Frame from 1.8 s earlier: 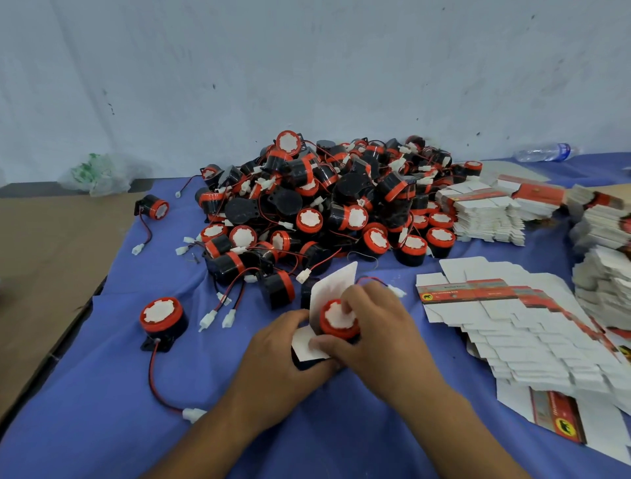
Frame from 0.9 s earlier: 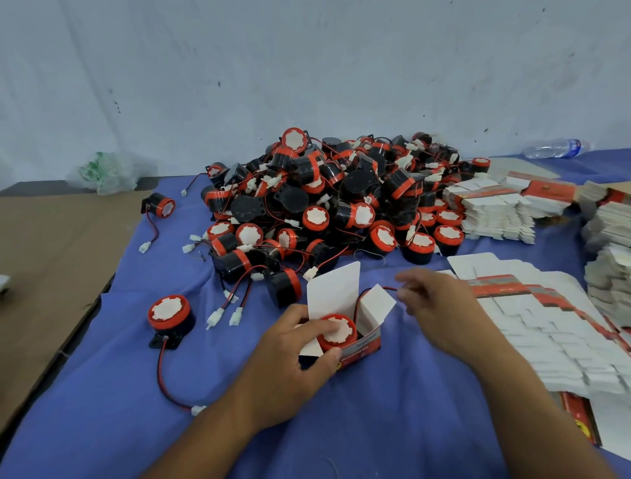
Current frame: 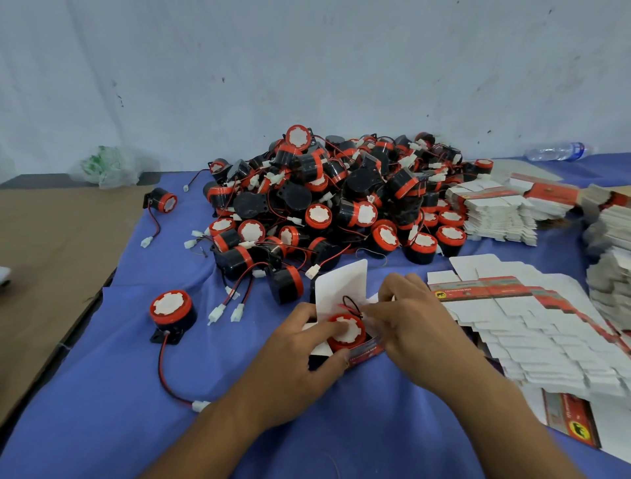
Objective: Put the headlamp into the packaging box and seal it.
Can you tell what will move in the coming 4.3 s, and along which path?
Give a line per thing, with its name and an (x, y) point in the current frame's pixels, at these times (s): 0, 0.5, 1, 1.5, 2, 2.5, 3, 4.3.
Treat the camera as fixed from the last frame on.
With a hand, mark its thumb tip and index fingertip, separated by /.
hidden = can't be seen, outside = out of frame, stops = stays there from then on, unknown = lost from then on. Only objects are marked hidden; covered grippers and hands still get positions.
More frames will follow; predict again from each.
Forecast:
red and black round headlamp with wire: (346, 332) (347, 333) (344, 331) (332, 324) (332, 324) hidden hidden hidden
red and white packaging box: (345, 336) (346, 337) (341, 334) (328, 326) (332, 327) (333, 332) stops
left hand: (351, 349)/(353, 325) (350, 351)/(351, 326) (346, 347)/(343, 322) (327, 331)/(310, 286) (327, 325)/(306, 293) (331, 338)/(332, 308) (319, 328)/(327, 301) (310, 336)/(324, 317)
right hand: (370, 314)/(369, 325) (365, 316)/(384, 329) (354, 308)/(373, 286) (349, 315)/(341, 307) (341, 309)/(336, 293) (341, 330)/(322, 308) (342, 329)/(329, 304) (338, 330)/(323, 308)

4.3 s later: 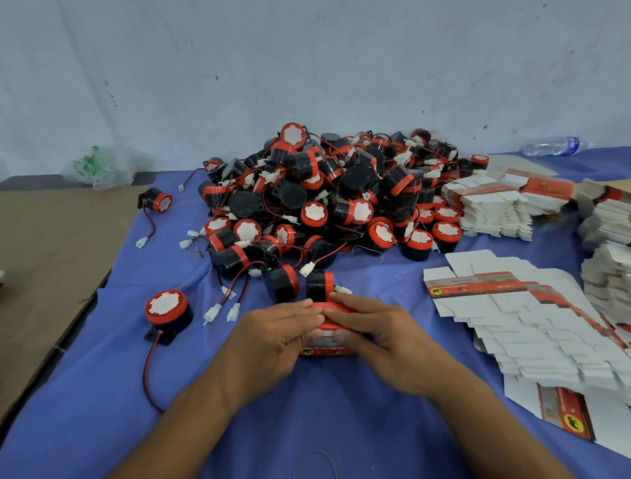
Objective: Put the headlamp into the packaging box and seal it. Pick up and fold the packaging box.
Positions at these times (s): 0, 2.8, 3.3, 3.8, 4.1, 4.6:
red and white packaging box: (472, 284) (472, 284) (479, 285) (496, 278) (471, 233) (321, 296)

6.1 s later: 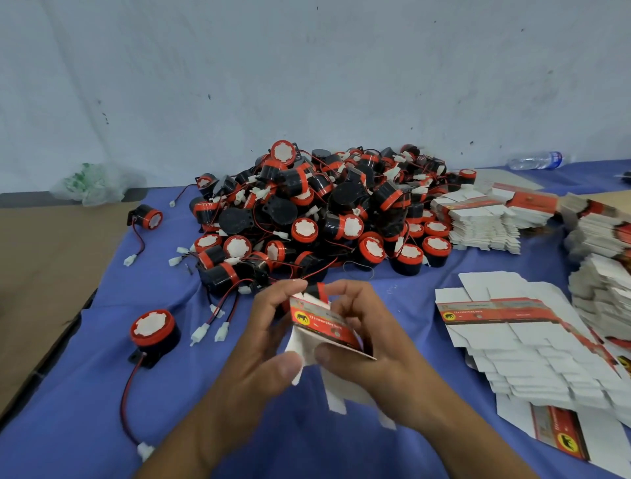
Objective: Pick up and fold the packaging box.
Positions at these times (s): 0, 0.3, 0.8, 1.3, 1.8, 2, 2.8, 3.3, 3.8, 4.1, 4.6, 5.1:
red and white packaging box: (327, 338) (334, 348) (330, 367) (318, 346) (312, 339) (305, 334) (306, 329) (309, 342) (304, 341) (300, 340) (306, 344) (307, 345)
left hand: (318, 352)/(307, 280) (347, 378)/(312, 280) (310, 349)/(315, 334) (309, 335)/(325, 318) (303, 324)/(311, 298) (288, 310)/(299, 289) (337, 352)/(310, 289) (331, 366)/(304, 291) (332, 358)/(296, 295) (332, 355)/(294, 294) (338, 365)/(301, 297) (349, 375)/(311, 290)
right hand: (310, 355)/(315, 299) (312, 319)/(301, 306) (334, 326)/(316, 304) (325, 350)/(317, 310) (332, 300)/(310, 321) (332, 306)/(304, 300) (312, 327)/(322, 335) (302, 340)/(297, 303) (313, 324)/(295, 295) (310, 322)/(309, 280) (312, 326)/(301, 286) (303, 347)/(300, 296)

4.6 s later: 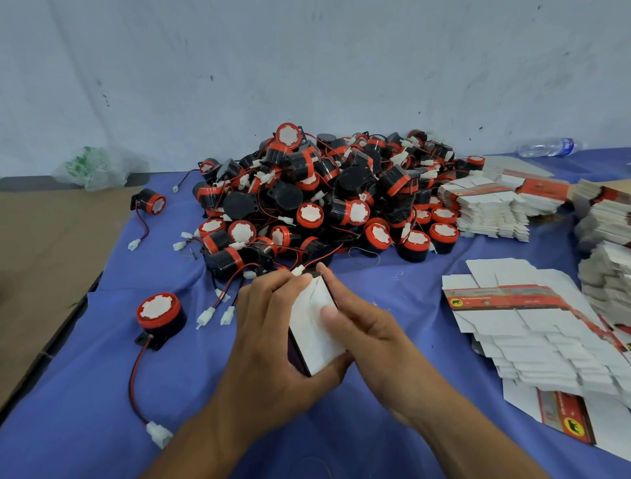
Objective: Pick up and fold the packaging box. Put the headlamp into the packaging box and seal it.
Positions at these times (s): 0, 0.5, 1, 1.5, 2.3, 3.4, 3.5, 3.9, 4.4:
red and white packaging box: (315, 326) (317, 326) (335, 320) (338, 339) (346, 349) stops
red and black round headlamp with wire: (278, 281) (278, 281) (278, 281) (278, 281) (236, 273) (328, 327) (330, 323) (316, 304) (314, 316)
left hand: (346, 348)/(309, 280) (358, 358)/(319, 273) (320, 348)/(303, 310) (323, 328)/(305, 342) (232, 262)/(231, 256) (306, 309)/(324, 276) (306, 321)/(329, 277) (329, 333)/(318, 270) (312, 327)/(324, 280)
right hand: (320, 309)/(309, 270) (312, 330)/(308, 279) (340, 352)/(351, 321) (321, 375)/(343, 346) (367, 290)/(372, 281) (334, 355)/(308, 281) (329, 351)/(310, 283) (332, 321)/(319, 281) (354, 303)/(340, 286)

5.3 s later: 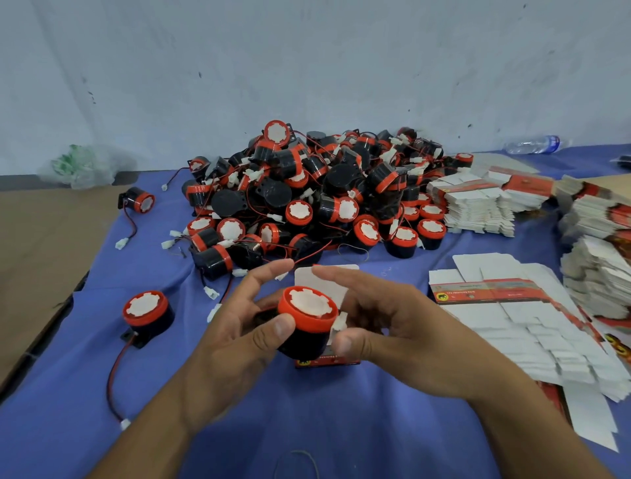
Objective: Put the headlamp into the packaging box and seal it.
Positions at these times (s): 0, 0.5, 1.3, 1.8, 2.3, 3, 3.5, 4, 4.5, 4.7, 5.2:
red and white packaging box: (329, 346) (329, 346) (315, 337) (320, 338) (320, 336) (311, 330) (311, 327) (309, 327) (315, 344) (313, 343) (310, 341)
red and black round headlamp with wire: (306, 321) (327, 300) (319, 329) (323, 330) (307, 322) (307, 322) (307, 322) (307, 322) hidden hidden hidden
left hand: (299, 319)/(298, 263) (314, 324)/(281, 253) (316, 352)/(316, 318) (316, 355)/(317, 316) (313, 352)/(315, 316) (303, 349)/(295, 302) (302, 323)/(306, 285) (294, 317)/(286, 288) (311, 348)/(316, 309) (308, 352)/(315, 314) (296, 335)/(309, 307)
right hand: (334, 334)/(316, 264) (326, 320)/(317, 272) (326, 337)/(323, 336) (337, 322)/(340, 335) (328, 337)/(336, 325) (335, 326)/(343, 281) (331, 321)/(324, 319) (337, 291)/(322, 292) (331, 333)/(315, 318) (320, 357)/(312, 321) (326, 341)/(309, 314)

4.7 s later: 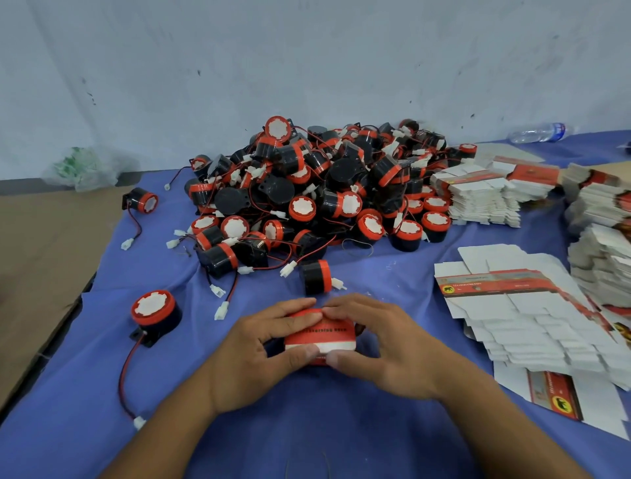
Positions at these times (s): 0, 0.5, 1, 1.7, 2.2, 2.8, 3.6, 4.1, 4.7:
red and white packaging box: (320, 338) (317, 336) (312, 329) (314, 323) (331, 317) (326, 324) (324, 328) stops
left hand: (316, 347)/(321, 310) (303, 331)/(315, 303) (296, 334)/(311, 322) (297, 326)/(308, 315) (316, 342)/(298, 272) (340, 357)/(322, 282) (322, 314)/(321, 280) (314, 313)/(321, 283) (308, 307)/(316, 280)
right hand: (328, 351)/(319, 316) (333, 335)/(315, 309) (327, 330)/(319, 321) (328, 319)/(327, 326) (332, 299)/(336, 299) (329, 297)/(310, 275) (327, 293)/(311, 287) (330, 291)/(318, 290) (324, 301)/(307, 285)

